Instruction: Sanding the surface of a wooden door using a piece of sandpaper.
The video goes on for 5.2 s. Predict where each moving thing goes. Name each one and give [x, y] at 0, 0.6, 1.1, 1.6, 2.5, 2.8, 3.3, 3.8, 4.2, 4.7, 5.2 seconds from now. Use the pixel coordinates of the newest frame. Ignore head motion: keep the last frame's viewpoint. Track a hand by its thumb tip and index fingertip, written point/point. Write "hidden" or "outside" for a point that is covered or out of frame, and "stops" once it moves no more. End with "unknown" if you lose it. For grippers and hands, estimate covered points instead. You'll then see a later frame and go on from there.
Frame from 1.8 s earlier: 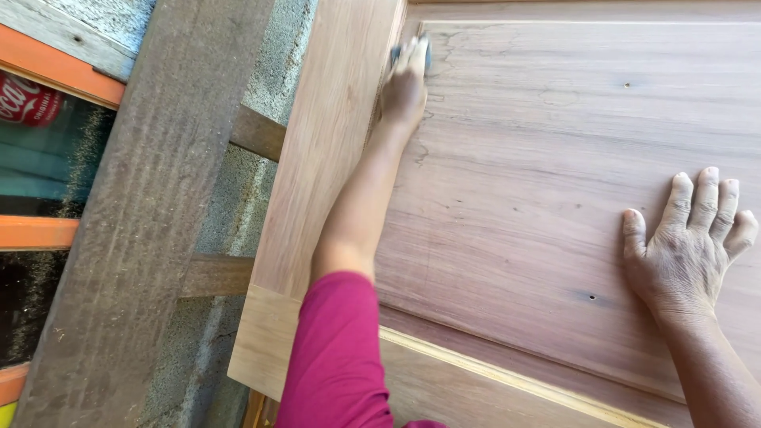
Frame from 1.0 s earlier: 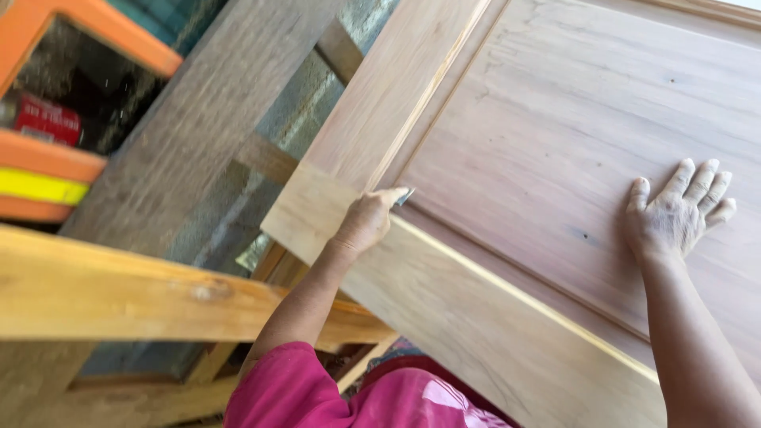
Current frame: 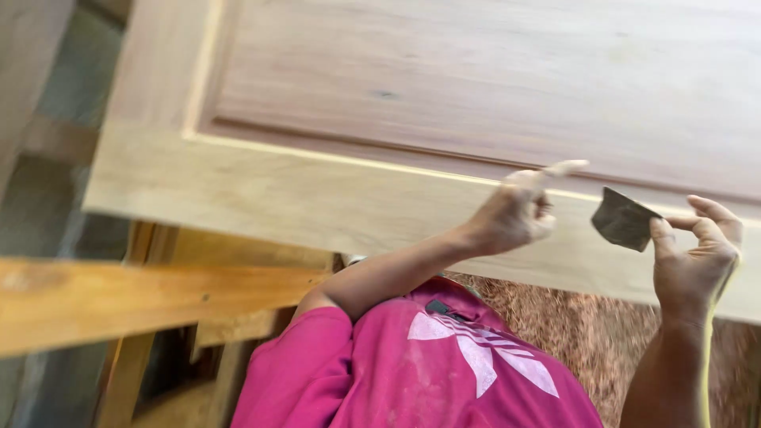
dark gray sandpaper piece: [624, 220] [746, 350] [621, 207] [483, 200] [294, 190] [217, 140] outside [160, 121] [185, 4] outside [180, 24]
left hand: [545, 213]/[580, 158] [723, 350]/outside [462, 187]/[468, 154] [162, 206]/[139, 198] [158, 188]/[131, 181] [163, 191]/[136, 184] [166, 186]/[138, 177] stops
right hand: [660, 231]/[664, 237] outside [651, 230]/[650, 224] [323, 208]/[316, 200] [299, 194]/[289, 177] [234, 142]/[203, 129] [236, 3]/outside [168, 106]/[158, 108] [191, 10]/outside outside [181, 20]/[172, 3]

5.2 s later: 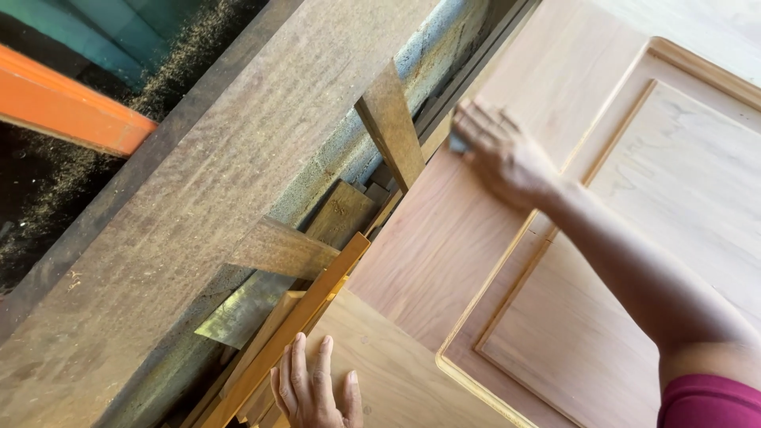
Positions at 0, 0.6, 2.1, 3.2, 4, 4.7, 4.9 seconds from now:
dark gray sandpaper piece: [461, 137] [494, 238] [614, 109] [609, 128] [703, 130] [709, 126] [667, 130]
right hand: [471, 141]/[467, 102] [505, 257]/[488, 223] [625, 130]/[626, 95] [621, 135]/[605, 122] [702, 143]/[716, 123] [698, 130]/[720, 119] [658, 140]/[677, 119]

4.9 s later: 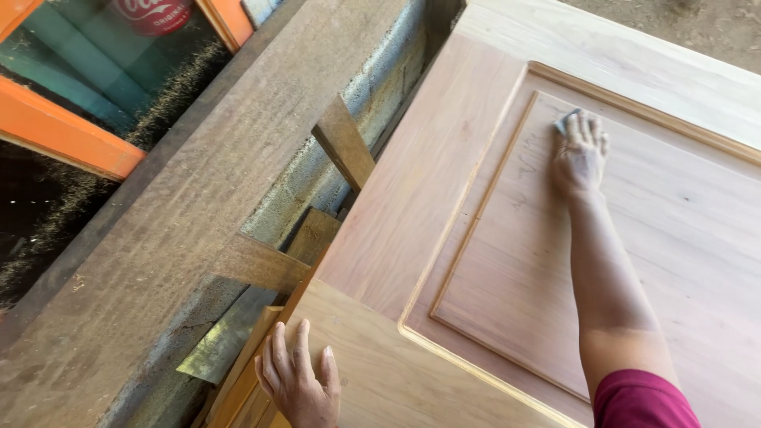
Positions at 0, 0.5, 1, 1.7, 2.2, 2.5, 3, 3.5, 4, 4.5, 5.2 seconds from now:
dark gray sandpaper piece: [568, 122] [727, 287] [564, 254] [516, 321] [583, 381] [694, 425] outside [659, 390] outside [614, 352] outside
left hand: [330, 349]/[303, 322] [324, 347]/[302, 322] [326, 345]/[303, 322] [331, 353]/[309, 330] [338, 360]/[316, 337] [378, 397]/[354, 371] [433, 415]/[407, 387] [439, 424]/[408, 391] [437, 414]/[405, 383] [438, 420]/[405, 389] [420, 402]/[392, 373]
right hand: [563, 131]/[575, 114] [712, 300]/[725, 282] [563, 267]/[570, 250] [511, 339]/[520, 311] [575, 399]/[586, 370] outside/[706, 421] outside/[730, 426] [661, 406]/[670, 379] outside [615, 361]/[625, 332] outside

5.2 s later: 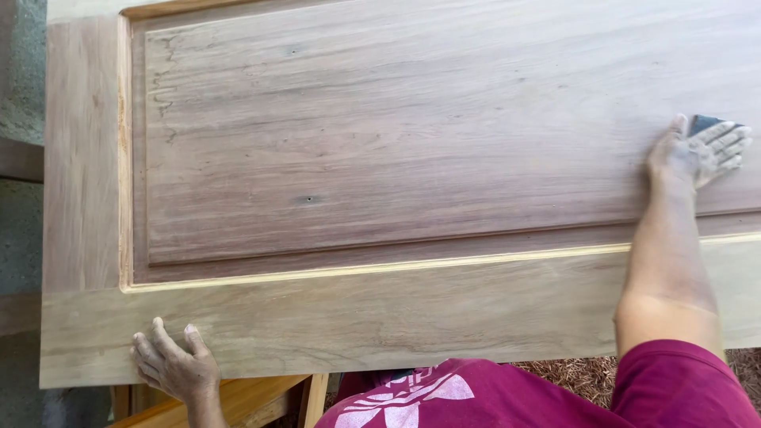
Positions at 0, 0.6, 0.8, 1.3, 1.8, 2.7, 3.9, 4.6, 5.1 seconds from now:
dark gray sandpaper piece: [706, 128] [241, 212] [285, 172] [682, 141] [434, 195] [579, 198] [390, 132] [318, 132] [358, 106]
left hand: [191, 327]/[155, 322] [200, 331]/[162, 324] [199, 331]/[162, 325] [194, 326]/[159, 319] [192, 328]/[159, 324] [191, 331]/[157, 325] [174, 336]/[135, 333] [170, 336]/[130, 331] [169, 334]/[131, 329]
right hand: [671, 114]/[729, 117] [241, 243]/[244, 190] [279, 201]/[283, 151] [642, 134]/[699, 129] [409, 229]/[447, 181] [544, 206]/[593, 185] [339, 149]/[370, 120] [304, 159]/[317, 118] [324, 109]/[374, 90]

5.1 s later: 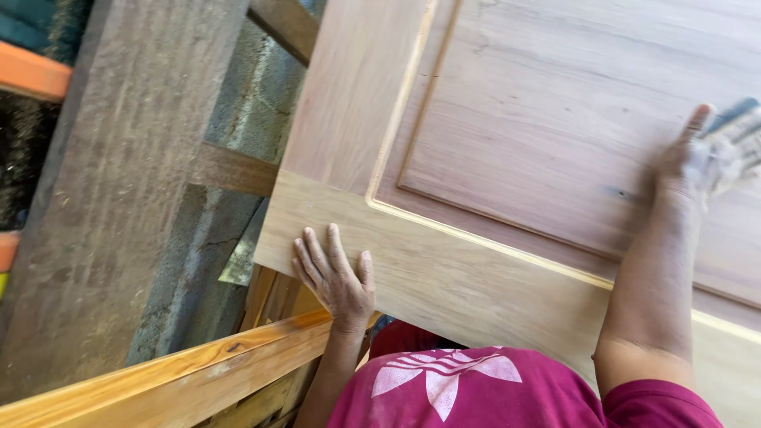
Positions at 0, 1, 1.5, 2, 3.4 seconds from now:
dark gray sandpaper piece: [731, 118] [650, 55] [608, 24] [415, 150] [402, 164]

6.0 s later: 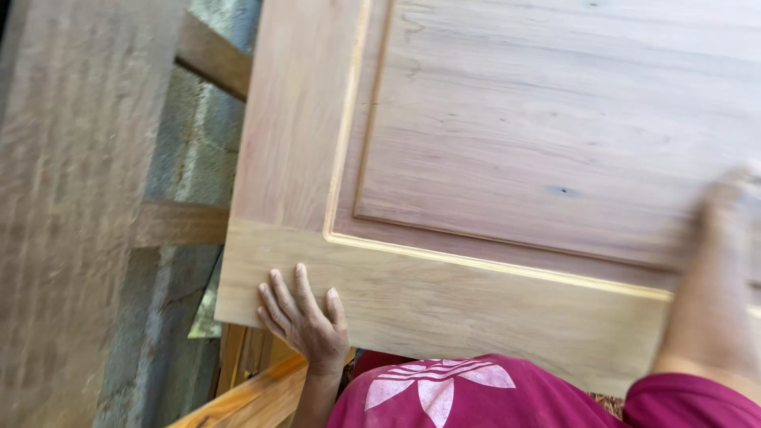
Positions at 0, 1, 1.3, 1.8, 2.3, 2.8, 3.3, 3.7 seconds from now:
dark gray sandpaper piece: hidden [671, 223] outside [592, 185] outside outside [636, 115] hidden
left hand: [333, 290]/[299, 268] [329, 292]/[298, 271] [337, 300]/[302, 283] [552, 329]/[529, 300] [549, 328]/[529, 303] [555, 329]/[542, 305] [569, 333]/[555, 308] [559, 330]/[548, 305]

